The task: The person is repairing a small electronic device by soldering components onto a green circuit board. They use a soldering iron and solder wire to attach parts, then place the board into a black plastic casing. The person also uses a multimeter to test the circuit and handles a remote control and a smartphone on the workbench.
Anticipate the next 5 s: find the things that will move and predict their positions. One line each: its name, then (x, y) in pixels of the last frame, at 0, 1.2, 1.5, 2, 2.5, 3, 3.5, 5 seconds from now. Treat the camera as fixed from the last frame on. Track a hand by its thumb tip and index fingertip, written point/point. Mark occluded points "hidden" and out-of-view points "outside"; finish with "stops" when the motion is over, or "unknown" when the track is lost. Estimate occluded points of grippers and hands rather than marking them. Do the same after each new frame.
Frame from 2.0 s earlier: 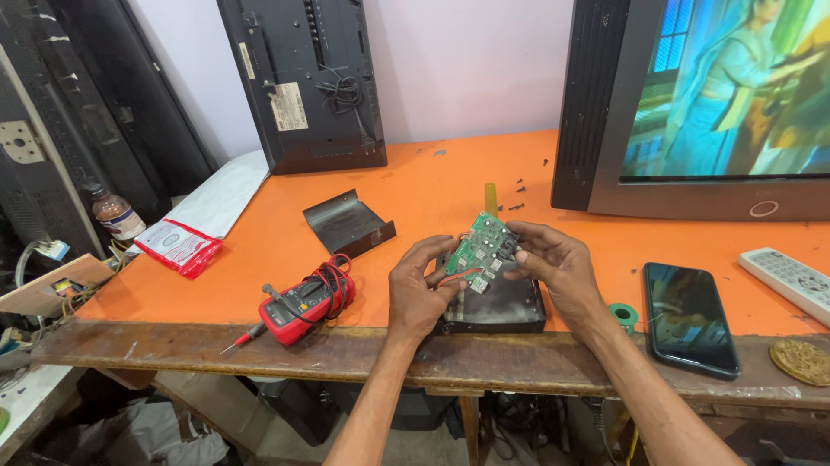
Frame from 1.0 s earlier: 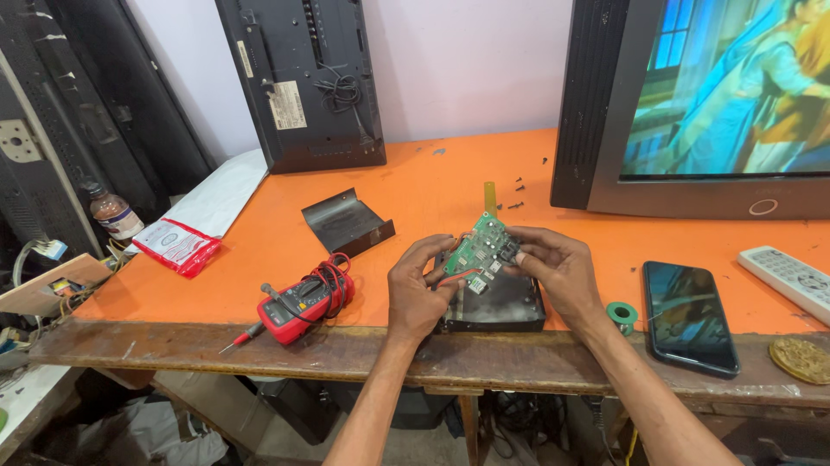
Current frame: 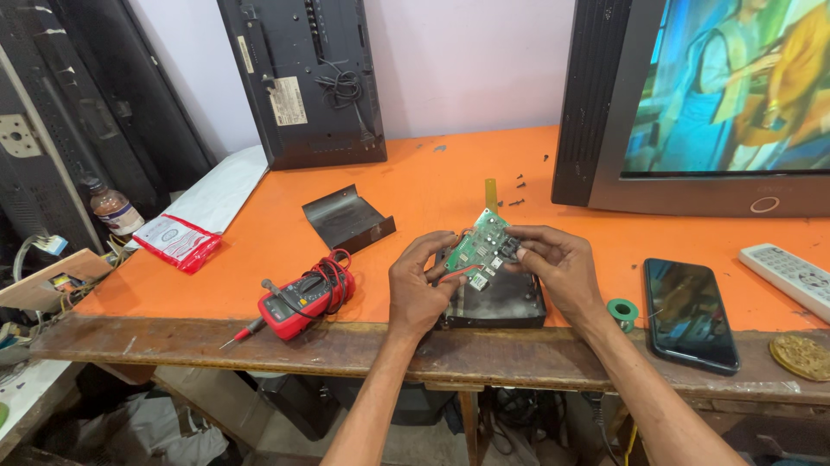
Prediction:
green circuit board: (480, 249) (481, 248) (481, 248) (481, 248) (510, 243) (510, 245) (511, 253) (497, 255)
left hand: (463, 279)/(459, 241) (462, 278)/(457, 239) (461, 279)/(458, 238) (465, 279)/(458, 238) (432, 253)/(424, 226) (431, 255)/(420, 226) (435, 266)/(424, 245) (451, 253)/(451, 256)
right hand: (520, 251)/(508, 231) (520, 250)/(508, 230) (520, 250)/(508, 230) (520, 249)/(508, 229) (548, 237)/(540, 214) (548, 238)/(542, 213) (548, 242)/(537, 217) (532, 236)/(526, 232)

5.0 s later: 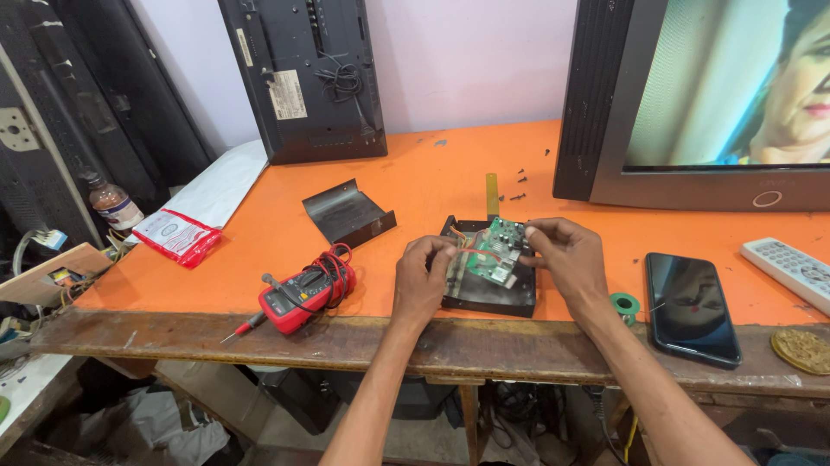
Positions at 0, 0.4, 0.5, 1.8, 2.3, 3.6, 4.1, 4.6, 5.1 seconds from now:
green circuit board: (497, 251) (464, 268) (461, 263) (444, 256) (452, 247) (472, 245) (479, 234) stops
left hand: (451, 249)/(450, 252) (423, 236)/(430, 246) (420, 235)/(428, 244) (397, 229)/(409, 235) (404, 226)/(415, 231) (439, 237)/(437, 220) (465, 259)/(454, 221) (463, 262)/(453, 222) (462, 270)/(455, 222)
right hand: (532, 232)/(526, 228) (534, 248)/(525, 234) (541, 267)/(526, 253) (475, 409)/(466, 370) (469, 424)/(464, 375) (493, 267)/(490, 222) (502, 241)/(500, 215) (498, 246)/(497, 218) (499, 255)/(495, 219)

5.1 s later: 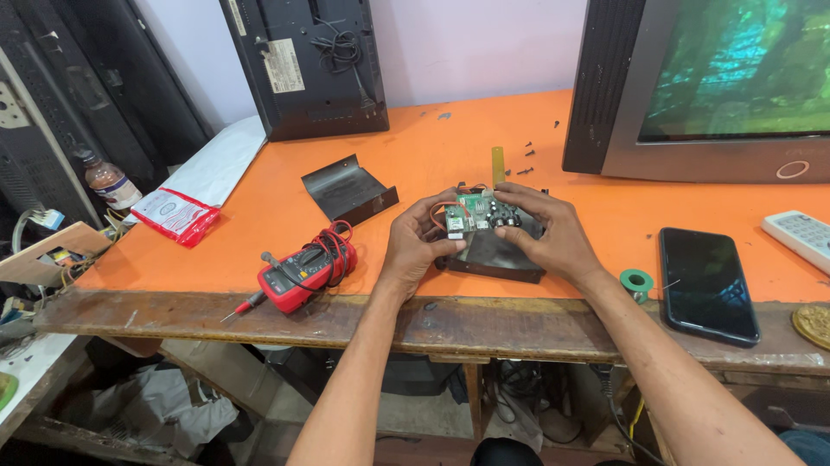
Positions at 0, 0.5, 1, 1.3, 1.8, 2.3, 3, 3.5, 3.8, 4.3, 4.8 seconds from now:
left hand: (462, 248)/(455, 198) (460, 251)/(455, 198) (459, 252)/(455, 196) (459, 254)/(456, 197) (459, 253)/(456, 198) (459, 249)/(453, 197) (447, 213)/(447, 203) (451, 222)/(449, 202) (453, 229)/(448, 202) (454, 229)/(445, 197) (449, 219)/(434, 184)
right hand: (500, 232)/(496, 195) (500, 239)/(494, 194) (500, 242)/(493, 192) (500, 243)/(493, 192) (500, 242)/(493, 190) (499, 235)/(497, 191) (506, 213)/(504, 187) (512, 205)/(506, 189) stops

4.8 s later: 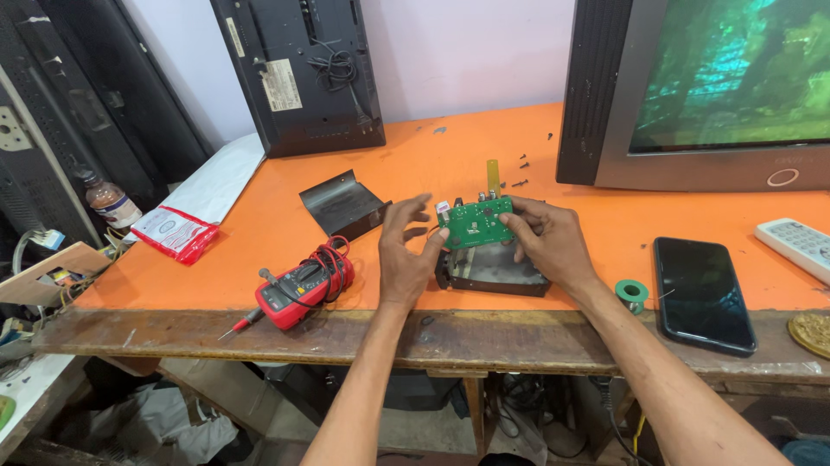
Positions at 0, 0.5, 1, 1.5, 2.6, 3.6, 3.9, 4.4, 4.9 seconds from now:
green circuit board: (477, 223) (476, 222) (482, 217) (479, 215) (477, 213) (462, 202) (463, 202) (463, 202) (454, 198)
left hand: (446, 231)/(430, 198) (439, 222)/(438, 208) (445, 232)/(437, 209) (442, 228)/(435, 209) (446, 232)/(450, 214) (429, 219)/(435, 213) (431, 219)/(436, 212) (431, 219)/(435, 213) (423, 216)/(430, 211)
right hand: (505, 218)/(500, 200) (503, 222)/(503, 197) (510, 216)/(508, 197) (510, 220)/(506, 188) (506, 226)/(503, 174) (501, 233)/(494, 185) (501, 235)/(493, 187) (506, 231)/(492, 197) (503, 261)/(476, 246)

